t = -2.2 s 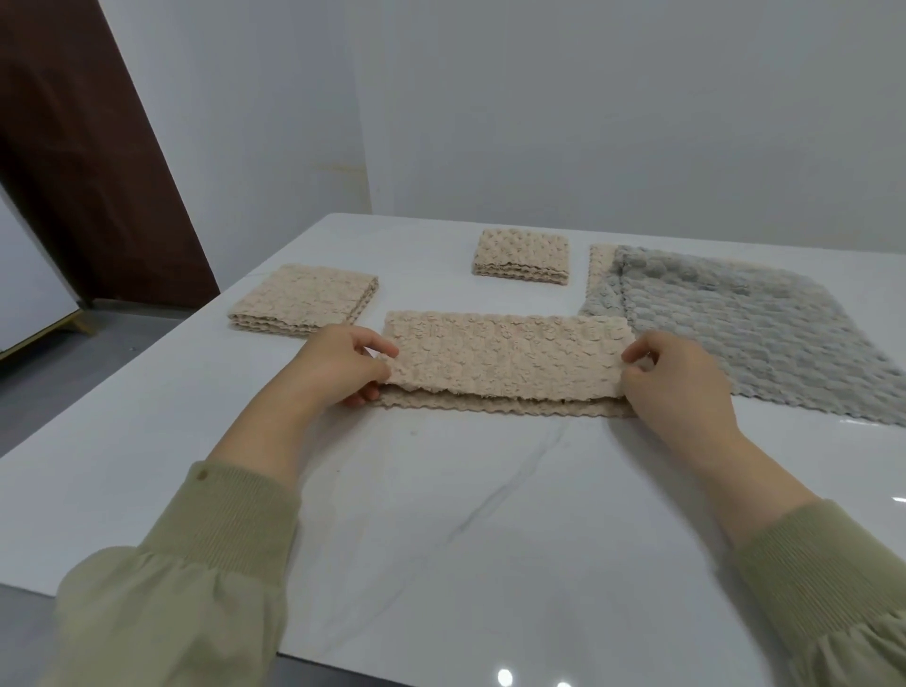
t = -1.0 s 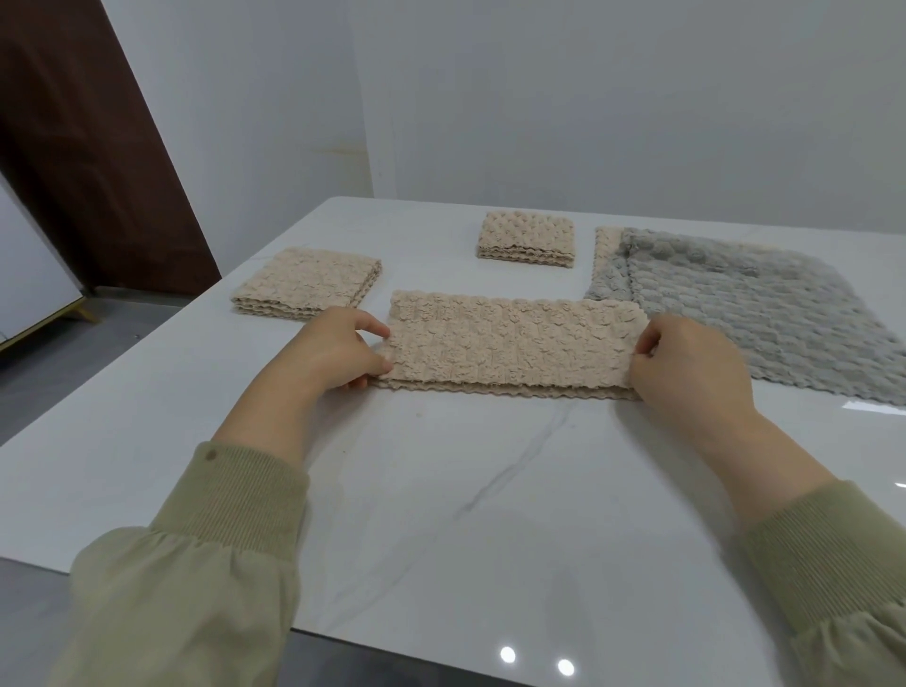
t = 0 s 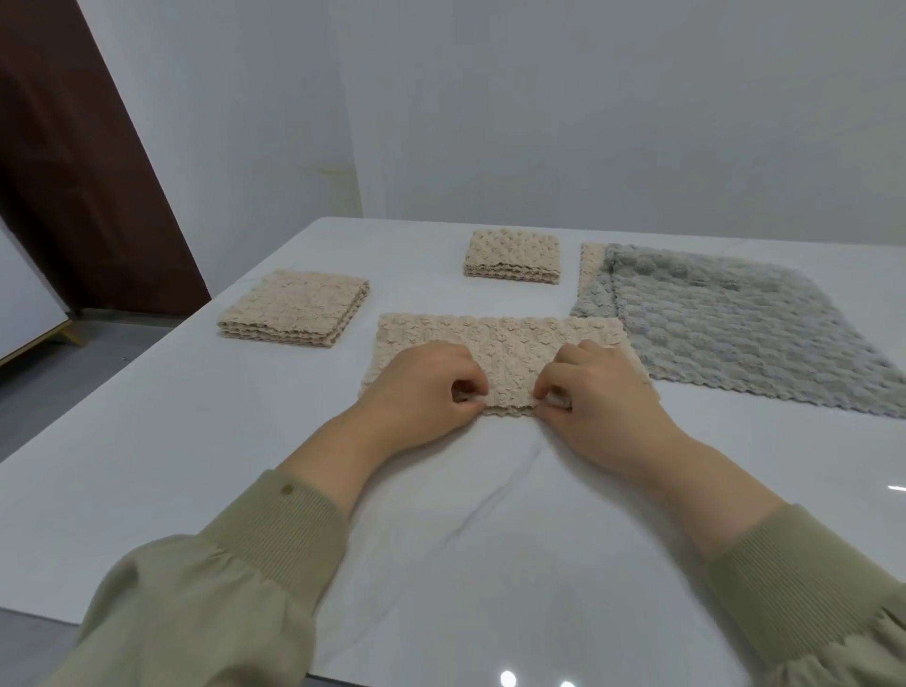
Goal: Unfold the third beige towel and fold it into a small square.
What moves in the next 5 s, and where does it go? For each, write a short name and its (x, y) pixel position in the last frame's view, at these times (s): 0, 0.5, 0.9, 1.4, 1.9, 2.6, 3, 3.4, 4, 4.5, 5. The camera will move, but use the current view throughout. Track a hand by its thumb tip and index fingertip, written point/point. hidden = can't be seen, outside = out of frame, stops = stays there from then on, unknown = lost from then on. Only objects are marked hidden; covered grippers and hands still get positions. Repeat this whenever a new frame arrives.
left hand: (483, 397)/(485, 391) (485, 404)/(483, 408) (481, 358)/(482, 349) (464, 336)/(459, 351) (481, 362)/(462, 324) (541, 369)/(528, 330) (542, 371)/(528, 332) (543, 370)/(528, 331) (540, 361)/(509, 297) (502, 331)/(492, 346) (470, 296)/(448, 324)
right hand: (540, 410)/(542, 401) (548, 409)/(545, 412) (575, 359)/(577, 344) (568, 351)/(567, 359) (547, 350)/(559, 323) (598, 324)/(596, 330) (596, 338)/(602, 320) (591, 345)/(601, 327) (596, 294)/(584, 273) (570, 316)/(560, 279) (523, 362)/(521, 356)

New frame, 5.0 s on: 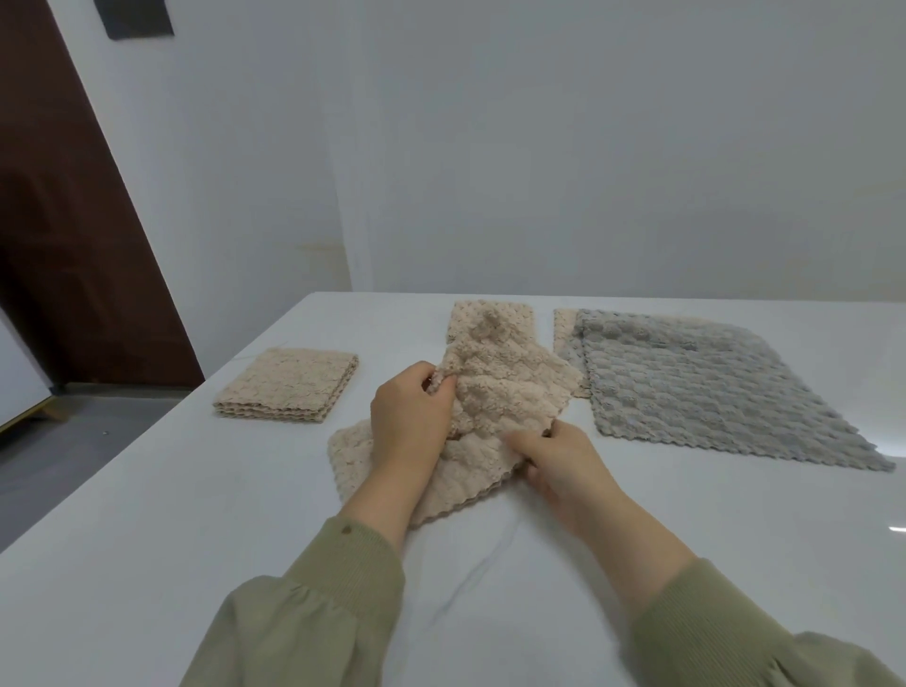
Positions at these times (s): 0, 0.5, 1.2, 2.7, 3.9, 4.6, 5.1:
beige basketweave towel: (474, 422) (514, 484) (509, 434) (510, 462) (519, 465) stops
left hand: (450, 371)/(430, 400) (459, 420)/(459, 415) (444, 378)/(455, 375) (455, 472)/(455, 411) (500, 458)/(499, 414) stops
right hand: (502, 430)/(500, 424) (546, 422)/(541, 428) (567, 390)/(551, 380) (568, 454)/(551, 433) (560, 473)/(565, 457) (580, 483)/(575, 485) (568, 533)/(563, 512)

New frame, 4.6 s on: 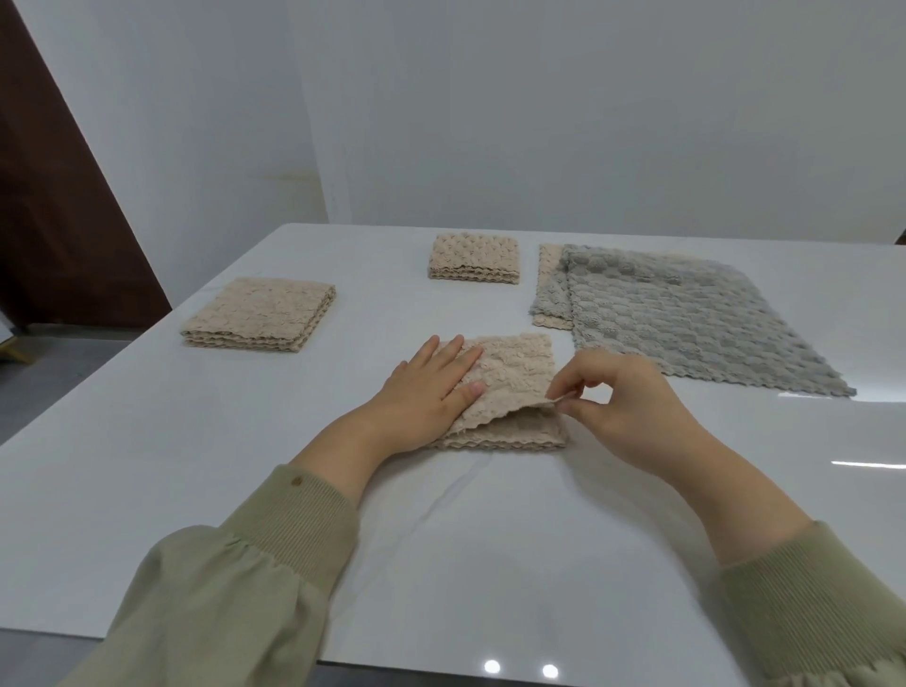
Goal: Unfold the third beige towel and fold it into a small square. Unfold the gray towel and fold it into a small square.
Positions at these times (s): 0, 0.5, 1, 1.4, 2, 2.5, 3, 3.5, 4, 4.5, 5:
beige basketweave towel: (498, 388) (500, 389) (501, 388) (495, 390) (495, 390) (487, 408) (468, 481) (446, 494) (453, 494) (522, 486) (522, 486)
gray shell-pattern towel: (682, 314) (682, 314) (682, 314) (682, 314) (682, 314) (682, 314) (682, 314) (682, 314) (682, 314) (682, 314) (706, 315)
left hand: (478, 382)/(478, 343) (479, 381)/(479, 343) (479, 392)/(479, 345) (470, 382)/(466, 338) (454, 363)/(442, 329) (439, 359)/(436, 330) (436, 397)/(443, 406) (435, 400)/(445, 403) (442, 402)/(452, 398) (558, 364)/(557, 340) (622, 352)/(607, 311)
right hand: (558, 405)/(554, 405) (544, 452)/(540, 432) (540, 417)/(566, 436) (552, 371)/(543, 375) (538, 353)/(537, 333) (517, 372)/(530, 330) (487, 414)/(488, 387) (464, 424)/(502, 430) (490, 418)/(483, 411) (620, 356)/(616, 343) (672, 340)/(673, 310)

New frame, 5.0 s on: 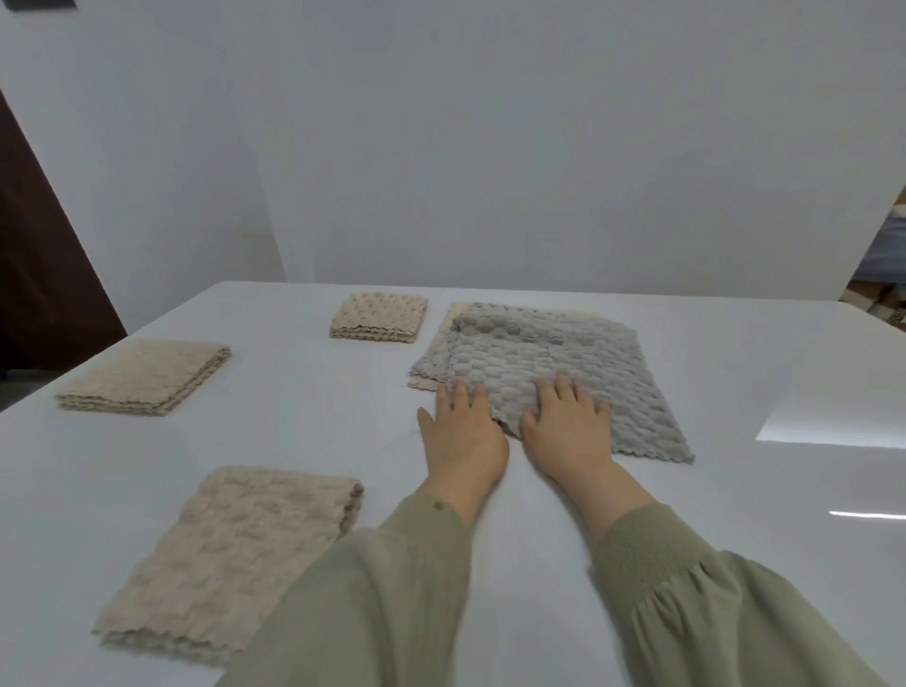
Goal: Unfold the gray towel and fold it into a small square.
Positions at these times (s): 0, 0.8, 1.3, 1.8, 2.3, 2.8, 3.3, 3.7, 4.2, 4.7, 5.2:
gray shell-pattern towel: (559, 380) (633, 386) (648, 385) (687, 404) (742, 347) (759, 390) (712, 401) (761, 486) (774, 448) (736, 459) (740, 475)
gray dotted towel: (435, 357) (435, 357) (435, 357) (496, 406) (556, 395) (498, 397) (496, 405) (499, 414) (535, 422) stops
beige dotted towel: (453, 316) (453, 316) (453, 316) (474, 374) (488, 387) (404, 397) (433, 395) (471, 390) (557, 381) stops
left hand: (482, 416)/(475, 373) (603, 437)/(590, 423) (601, 391)/(605, 391) (630, 388)/(635, 384) (697, 457)/(643, 402) (553, 431)/(515, 388) (599, 424)/(580, 392) (594, 417)/(575, 389) (759, 440)/(754, 430) (631, 388)/(644, 390) (691, 431)/(689, 398)
right hand: (530, 404)/(541, 373) (673, 440)/(667, 404) (680, 423)/(678, 429) (726, 401)/(696, 373) (791, 377)/(802, 376) (794, 385)/(820, 360) (687, 438)/(667, 417) (775, 471)/(735, 461) (818, 430)/(807, 428) (819, 421)/(784, 394) (745, 449)/(744, 431)

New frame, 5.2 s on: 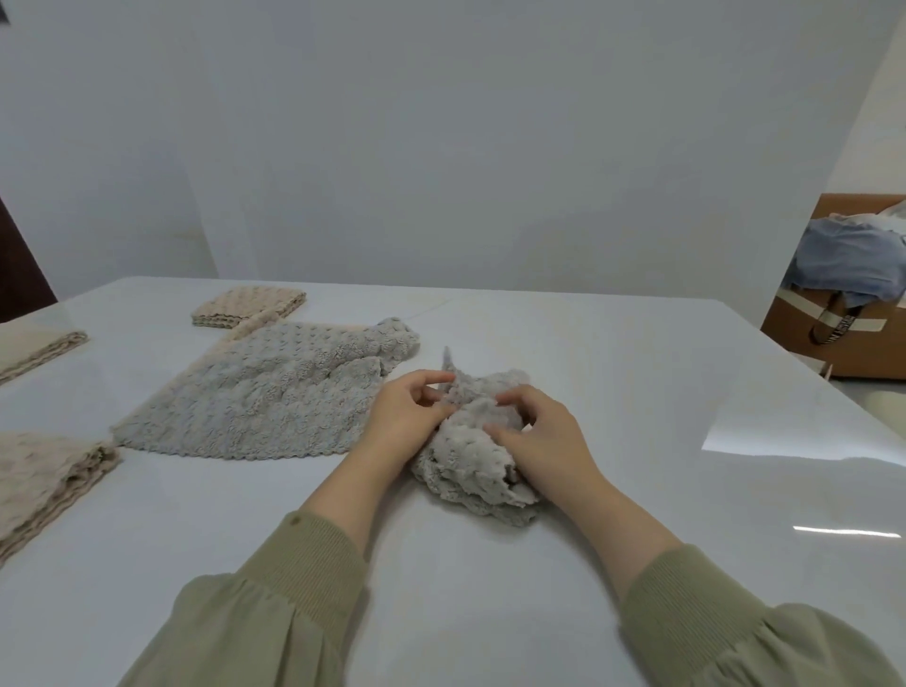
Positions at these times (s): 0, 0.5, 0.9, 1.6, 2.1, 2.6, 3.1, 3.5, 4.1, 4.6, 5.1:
gray shell-pattern towel: (476, 446) (503, 433) (506, 431) (507, 463) (505, 463) (513, 459) (522, 433) (534, 409) (527, 409) (534, 406) (519, 422)
left hand: (452, 407)/(456, 376) (405, 379)/(387, 326) (478, 426)/(460, 393) (419, 379)/(427, 378) (472, 410)/(469, 395) (481, 426)/(476, 392) (444, 395)/(462, 384) (434, 386)/(454, 386) (461, 440)/(473, 402) (411, 399)/(426, 413) (465, 426)/(466, 414)
right hand: (483, 422)/(487, 405) (604, 397)/(614, 368) (494, 424)/(502, 429) (525, 401)/(544, 436) (511, 424)/(524, 407) (550, 377)/(553, 339) (476, 453)/(489, 407) (497, 406)/(512, 376) (521, 431)/(527, 418) (531, 421)/(535, 429) (484, 446)/(528, 467)

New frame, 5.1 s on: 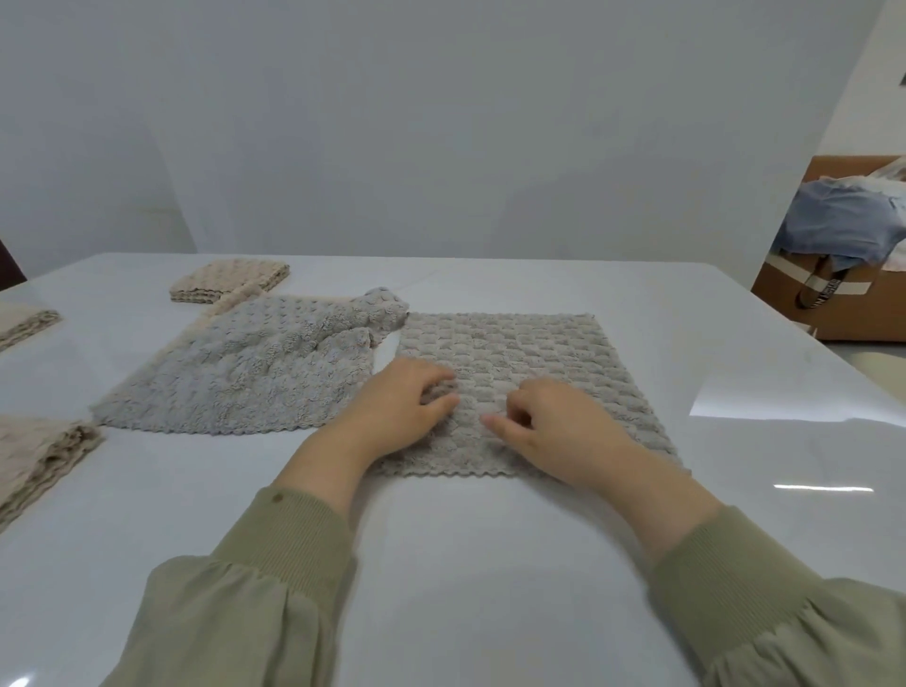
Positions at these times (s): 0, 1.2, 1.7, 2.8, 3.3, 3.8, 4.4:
gray shell-pattern towel: (512, 388) (495, 429) (494, 432) (500, 427) (503, 424) (506, 421) (509, 417)
left hand: (458, 394)/(458, 382) (413, 342)/(417, 329) (423, 361)/(421, 316) (414, 333)/(412, 328) (391, 322)/(400, 311) (402, 332)/(408, 312) (396, 323)/(404, 315)
right hand: (477, 413)/(522, 432) (553, 336)/(555, 324) (548, 344)/(533, 315) (596, 337)/(591, 332) (588, 318)/(573, 318) (582, 339)/(583, 321) (590, 315)/(594, 327)

